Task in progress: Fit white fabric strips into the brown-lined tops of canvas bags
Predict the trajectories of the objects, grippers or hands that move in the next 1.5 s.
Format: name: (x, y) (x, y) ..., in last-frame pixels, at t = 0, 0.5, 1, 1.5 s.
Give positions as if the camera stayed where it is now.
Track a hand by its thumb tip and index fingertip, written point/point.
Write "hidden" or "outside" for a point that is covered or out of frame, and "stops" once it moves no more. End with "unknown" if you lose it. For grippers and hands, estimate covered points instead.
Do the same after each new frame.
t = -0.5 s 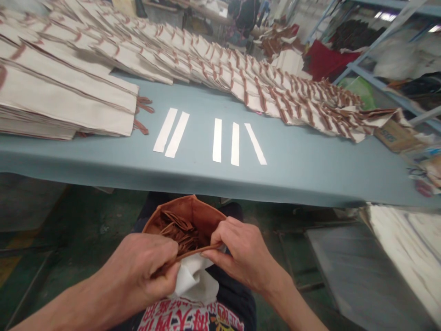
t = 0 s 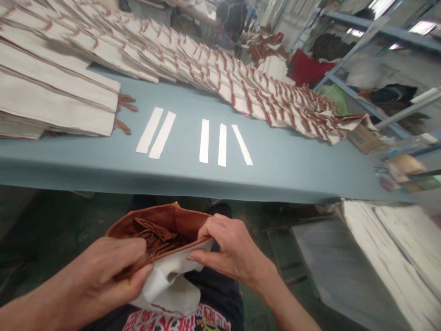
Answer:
canvas bag with brown lining: (167, 257) (169, 258) (171, 249) (168, 247)
left hand: (143, 256)/(127, 282) (137, 256)/(120, 283) (159, 258)/(143, 282) (166, 259)/(152, 276)
right hand: (184, 260)/(202, 246) (201, 248)/(215, 245) (180, 263)/(188, 254) (172, 258)/(182, 260)

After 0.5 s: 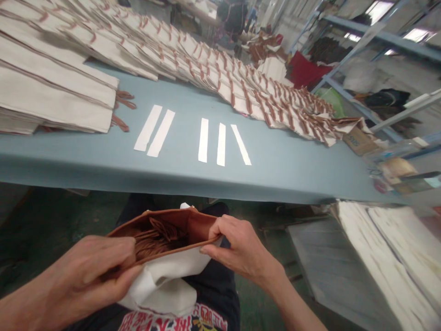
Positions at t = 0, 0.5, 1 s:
canvas bag with brown lining: (165, 257) (168, 248) (165, 246)
left hand: (133, 255)/(116, 283) (156, 257)/(139, 281) (163, 258)/(148, 276)
right hand: (198, 247)/(213, 245) (177, 262)/(185, 254) (169, 257)/(179, 259)

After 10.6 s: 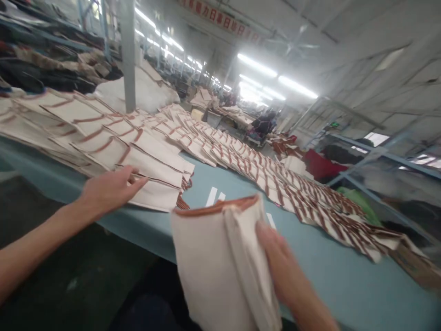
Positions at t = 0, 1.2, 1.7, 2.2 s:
canvas bag with brown lining: (224, 267) outside outside outside
left hand: (145, 179)/(137, 178) outside outside outside
right hand: (253, 218)/(237, 228) (246, 324)/outside outside outside

